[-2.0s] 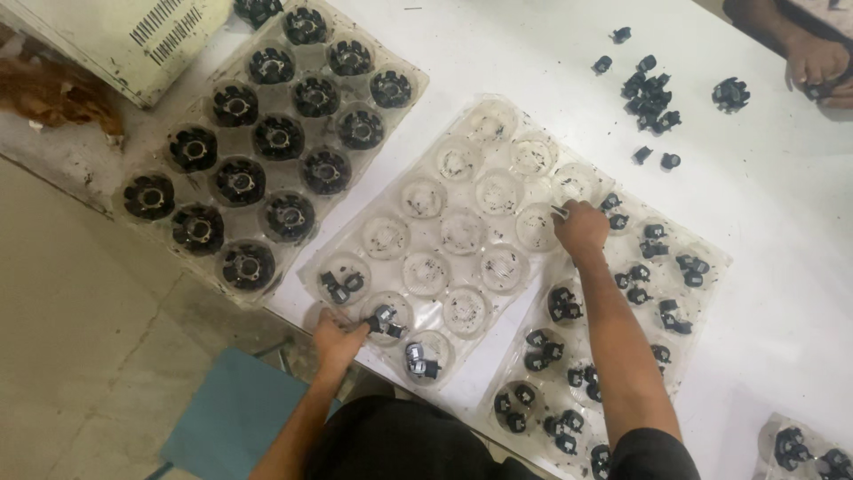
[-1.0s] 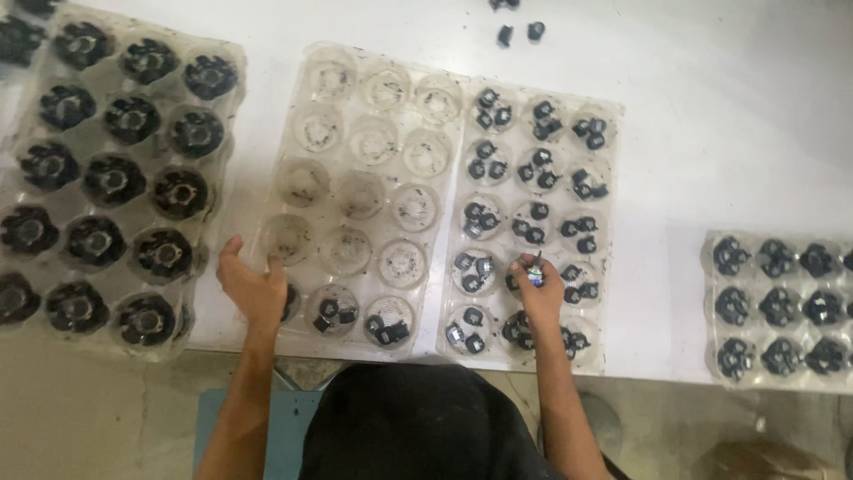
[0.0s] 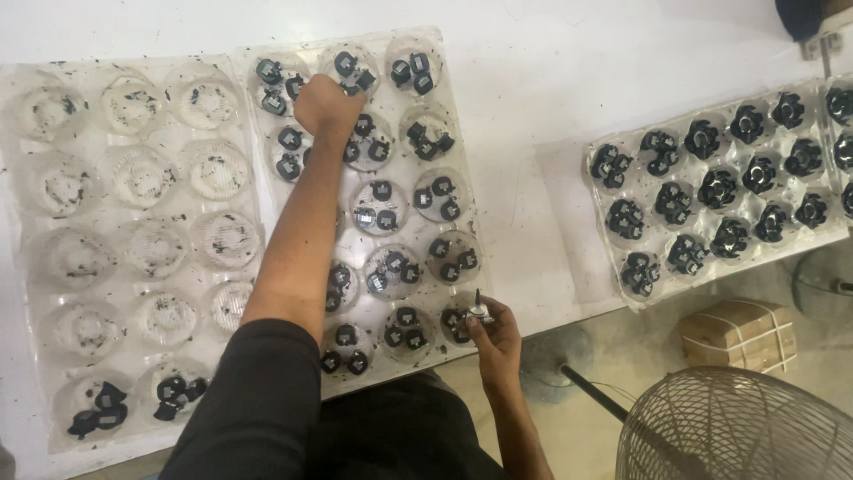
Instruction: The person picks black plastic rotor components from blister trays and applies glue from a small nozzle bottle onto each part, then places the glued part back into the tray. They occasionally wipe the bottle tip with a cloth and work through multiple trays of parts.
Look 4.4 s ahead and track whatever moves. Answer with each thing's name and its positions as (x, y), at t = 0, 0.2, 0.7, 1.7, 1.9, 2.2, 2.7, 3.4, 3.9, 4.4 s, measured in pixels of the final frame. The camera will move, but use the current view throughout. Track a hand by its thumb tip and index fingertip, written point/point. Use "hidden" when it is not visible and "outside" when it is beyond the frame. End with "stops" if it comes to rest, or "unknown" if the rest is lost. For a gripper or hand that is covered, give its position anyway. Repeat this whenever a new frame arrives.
white and green glue tube: (480, 311) (489, 300) (466, 307) (478, 440) (477, 438) (478, 437) (488, 428) (465, 405) (497, 353) (496, 331)
small black coil part: (350, 91) (347, 90) (351, 284) (386, 434) (387, 431) (386, 427) (400, 413) (407, 405) (348, 221) (345, 178)
left hand: (369, 91)/(341, 100) (361, 92)/(336, 91) (376, 302)/(344, 255) (388, 440)/(381, 401) (392, 438)/(382, 396) (395, 434)/(380, 391) (418, 436)/(398, 379) (400, 433)/(403, 374) (359, 239)/(339, 209) unknown
right hand: (472, 320)/(481, 299) (481, 310)/(490, 290) (465, 323)/(476, 299) (472, 457)/(498, 452) (472, 456)/(497, 448) (479, 445)/(502, 446) (477, 446)/(512, 442) (468, 417)/(487, 412) (489, 364)/(520, 355) (492, 340)/(513, 329)

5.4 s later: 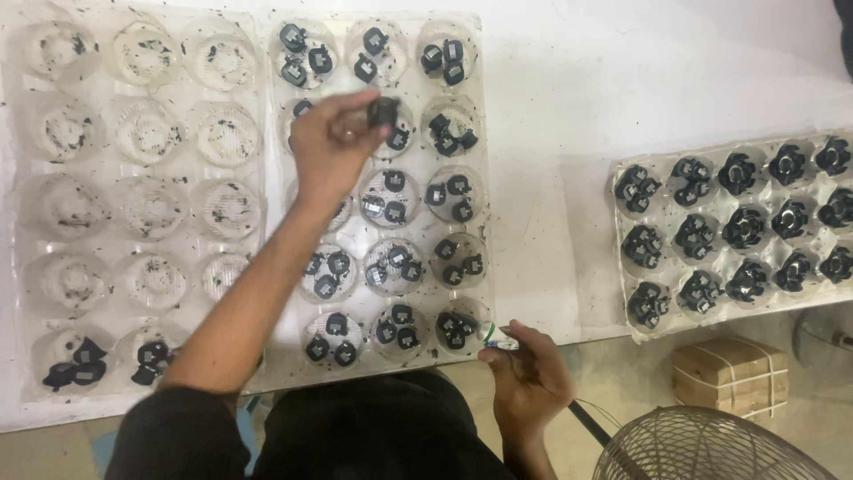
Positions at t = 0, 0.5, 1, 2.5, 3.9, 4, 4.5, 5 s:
white and green glue tube: (496, 337) (446, 366) (439, 429) (439, 431) (497, 356) (496, 351) (497, 341) (497, 342)
small black coil part: (384, 112) (352, 366) (337, 428) (364, 417) (377, 90) (380, 70) (397, 62) (396, 61)
left hand: (387, 131)/(376, 98) (391, 351)/(379, 321) (367, 405)/(359, 358) (379, 420)/(390, 350) (378, 105)/(372, 74) (382, 85)/(381, 54) (396, 71)/(399, 42) (433, 125)/(455, 115)
right hand: (489, 348)/(512, 329) (443, 383)/(468, 378) (432, 428)/(461, 447) (437, 426)/(464, 441) (488, 362)/(514, 358) (489, 358)/(515, 352) (491, 349)/(516, 340) (490, 349)/(516, 342)

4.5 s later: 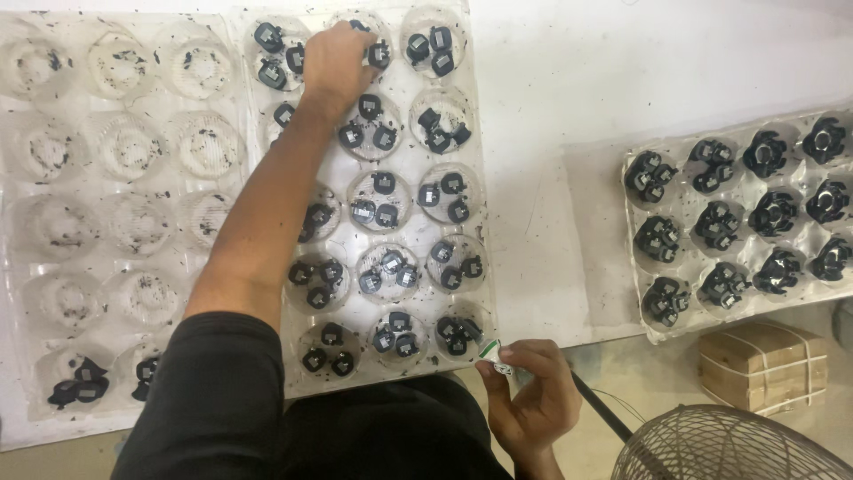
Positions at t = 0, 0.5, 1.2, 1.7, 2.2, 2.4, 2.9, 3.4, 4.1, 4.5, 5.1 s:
white and green glue tube: (490, 352) (491, 353) (484, 390) outside outside outside outside outside (472, 470) (488, 421) (504, 387)
small black coil part: (428, 120) (432, 122) (391, 340) (373, 469) outside outside outside outside (370, 309) (408, 115) (425, 102)
left hand: (380, 64)/(381, 33) (424, 119)/(446, 107) (412, 348)/(398, 299) (377, 464)/(380, 420) outside/(374, 436) outside/(364, 437) outside/(377, 424) outside/(395, 430) (372, 326)/(368, 282) (411, 125)/(411, 96) (440, 135)/(428, 120)
right hand: (485, 360)/(510, 352) (484, 360)/(510, 354) (474, 400)/(504, 404) outside outside outside outside outside (464, 464)/outside (479, 422)/(508, 433) (493, 390)/(521, 394)

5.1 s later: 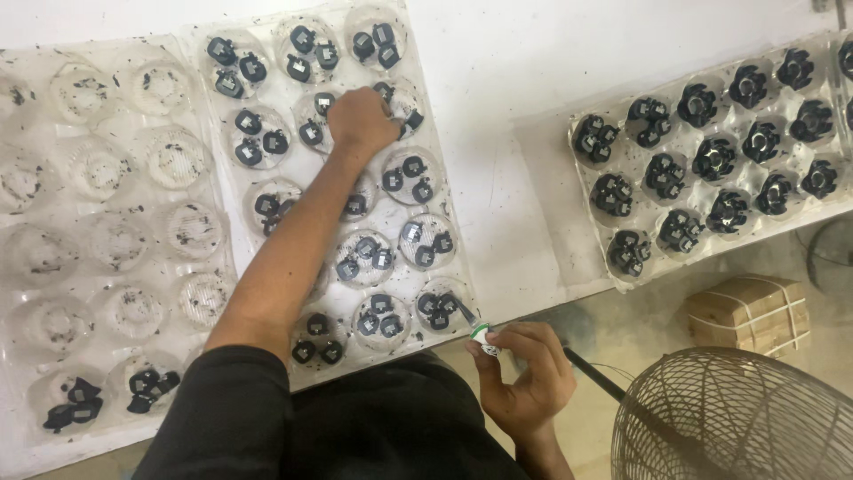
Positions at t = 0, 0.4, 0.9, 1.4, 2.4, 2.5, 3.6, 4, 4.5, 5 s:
white and green glue tube: (480, 333) (483, 333) (469, 360) (440, 408) (425, 406) (428, 406) (440, 373) (474, 357) (489, 351) (492, 333)
small black coil part: (400, 129) (389, 121) (370, 305) (345, 389) (348, 377) (353, 381) (371, 356) (361, 139) (382, 118) (375, 123)
left hand: (400, 124)/(387, 111) (408, 129)/(395, 114) (388, 315)/(373, 256) (356, 384)/(354, 330) (376, 381)/(364, 322) (380, 384)/(369, 324) (370, 355)/(380, 309) (375, 147)/(358, 128) (395, 125)/(373, 104) (422, 104)/(432, 98)
right hand: (471, 339)/(495, 335) (478, 339)/(502, 336) (459, 372)/(487, 380) (442, 404)/(462, 421) (437, 409)/(447, 414) (432, 408)/(449, 411) (441, 375)/(463, 377) (469, 362)/(492, 361) (484, 357)/(508, 356) (486, 339)/(507, 335)

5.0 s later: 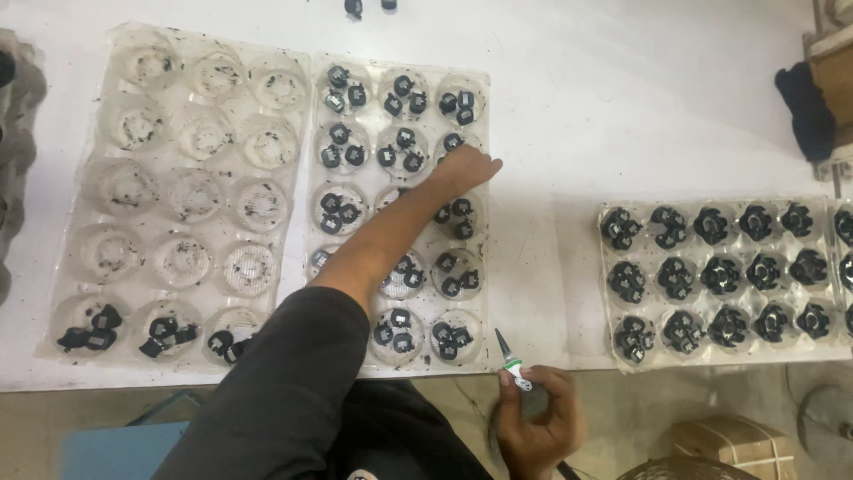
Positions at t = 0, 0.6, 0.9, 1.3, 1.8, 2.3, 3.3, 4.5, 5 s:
white and green glue tube: (513, 367) (521, 344) (508, 341) (473, 378) (444, 402) (449, 409) (464, 392) (505, 376) (497, 353)
small black coil part: (480, 163) (428, 260) (389, 305) (382, 339) (383, 359) (393, 366) (425, 362) (468, 167) (468, 163)
left hand: (484, 165)/(494, 163) (442, 273)/(437, 238) (431, 313)/(420, 283) (407, 346)/(409, 297) (389, 367)/(403, 316) (393, 378)/(410, 324) (408, 375)/(430, 335) (464, 177)/(467, 162) (441, 197)/(440, 174)
right hand: (505, 372)/(527, 371) (512, 350)/(538, 348) (494, 352)/(522, 346) (458, 386)/(490, 382) (440, 400)/(463, 417) (453, 405)/(466, 420) (459, 385)/(483, 398) (498, 381)/(523, 379) (489, 361)/(511, 354)

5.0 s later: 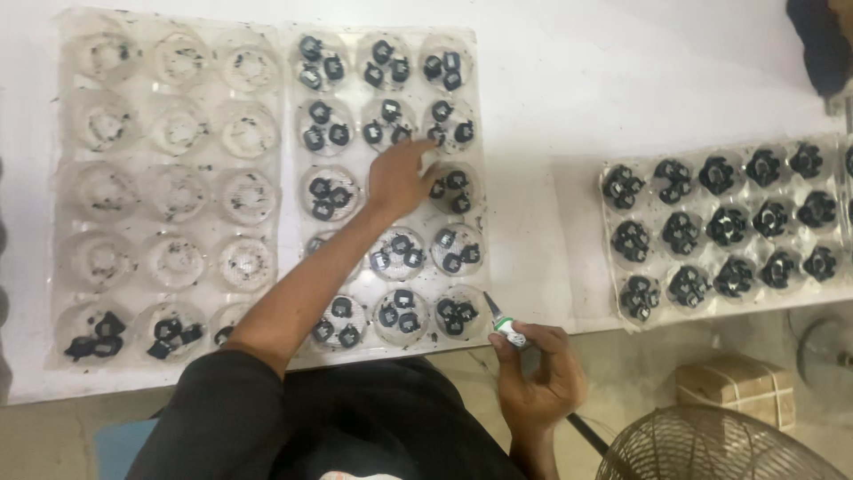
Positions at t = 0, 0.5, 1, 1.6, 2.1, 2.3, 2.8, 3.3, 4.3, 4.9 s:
white and green glue tube: (505, 327) (364, 279) (94, 325) (59, 326) (43, 338) (33, 334) (6, 310) outside outside outside
left hand: (435, 167)/(432, 143) (209, 269)/(193, 249) (45, 301)/(28, 278) (23, 346)/(14, 321) outside outside outside outside outside outside
right hand: (498, 336)/(520, 327) (360, 290)/(371, 282) (106, 334)/(104, 320) (72, 341)/(56, 330) (50, 350)/(47, 339) (39, 345)/(42, 334) (13, 312)/(16, 309) outside/(3, 344) outside outside

